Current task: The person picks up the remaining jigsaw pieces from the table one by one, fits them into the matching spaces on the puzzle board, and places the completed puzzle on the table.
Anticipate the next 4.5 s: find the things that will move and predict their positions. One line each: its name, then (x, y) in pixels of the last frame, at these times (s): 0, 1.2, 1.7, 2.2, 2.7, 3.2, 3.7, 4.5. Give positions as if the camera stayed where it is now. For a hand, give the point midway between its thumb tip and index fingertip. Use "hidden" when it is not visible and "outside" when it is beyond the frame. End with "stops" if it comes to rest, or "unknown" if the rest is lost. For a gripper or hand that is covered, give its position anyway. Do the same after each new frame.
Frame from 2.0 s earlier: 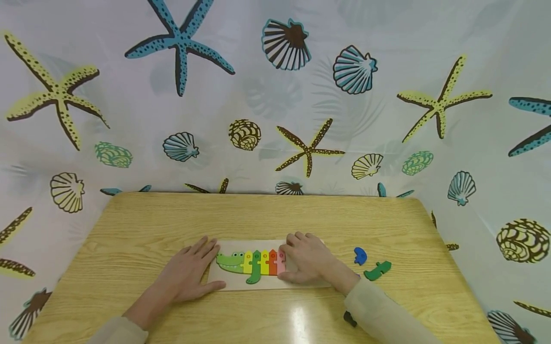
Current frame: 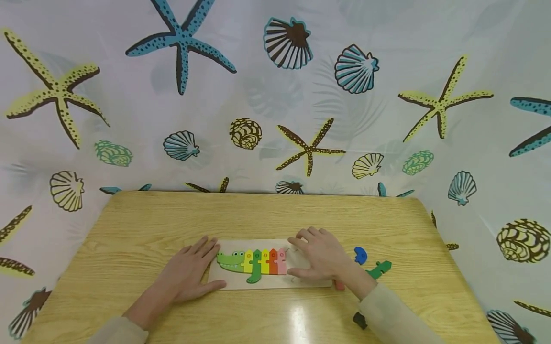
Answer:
right hand: (273, 246) (294, 246) (303, 248) (311, 253) (312, 260) stops

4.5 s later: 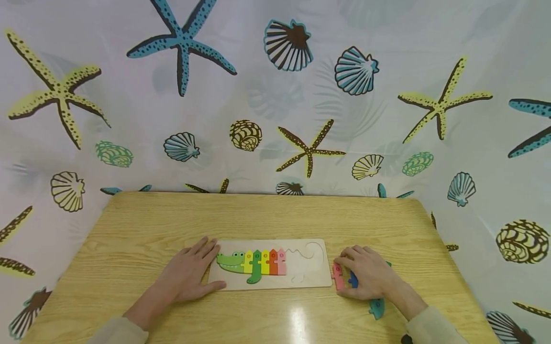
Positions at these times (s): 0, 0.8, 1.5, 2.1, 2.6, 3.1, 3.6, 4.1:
dark pink puzzle piece: (338, 277) (339, 277) (335, 272) (324, 270) (317, 268) (310, 266) (304, 265) (299, 263)
right hand: (314, 265) (315, 265) (312, 260) (303, 258) (295, 256) (290, 255) (286, 253) (280, 253)

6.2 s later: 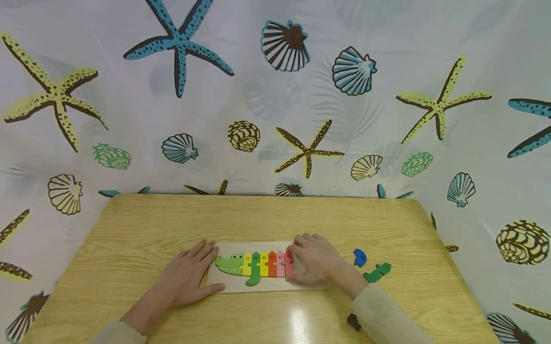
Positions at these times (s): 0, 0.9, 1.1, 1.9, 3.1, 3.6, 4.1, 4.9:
right hand: (271, 254) (271, 255) (271, 255) (277, 254) (300, 249) (308, 253) (315, 259) (329, 269)

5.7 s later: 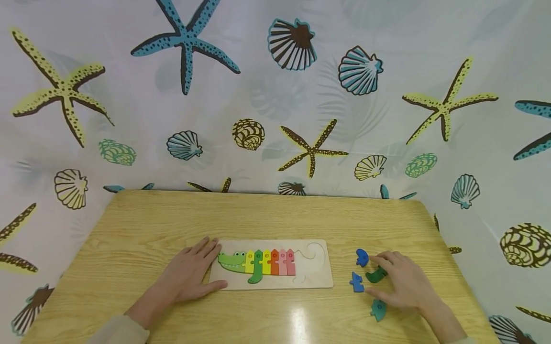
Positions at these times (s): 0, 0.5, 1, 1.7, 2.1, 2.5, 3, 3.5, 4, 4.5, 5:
green crocodile leg puzzle piece: (378, 274) (378, 274) (378, 274) (379, 273) (379, 273) (378, 272) (378, 272) (379, 272) (379, 270) (376, 268) (365, 268)
right hand: (344, 263) (348, 260) (351, 259) (353, 261) (353, 263) (351, 262) (349, 262) (349, 261) (349, 258) (345, 255) (335, 254)

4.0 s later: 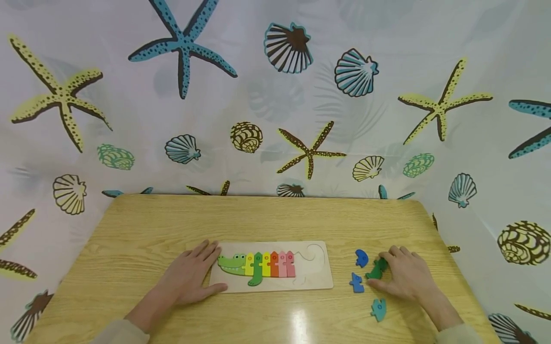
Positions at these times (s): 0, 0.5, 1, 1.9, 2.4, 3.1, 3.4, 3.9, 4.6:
green crocodile leg puzzle piece: (377, 269) (373, 268) (360, 268) (344, 267) (334, 266) (323, 268) (319, 269) (314, 269) (306, 269)
right hand: (349, 259) (345, 256) (335, 255) (320, 254) (311, 254) (300, 256) (298, 257) (292, 257) (286, 258)

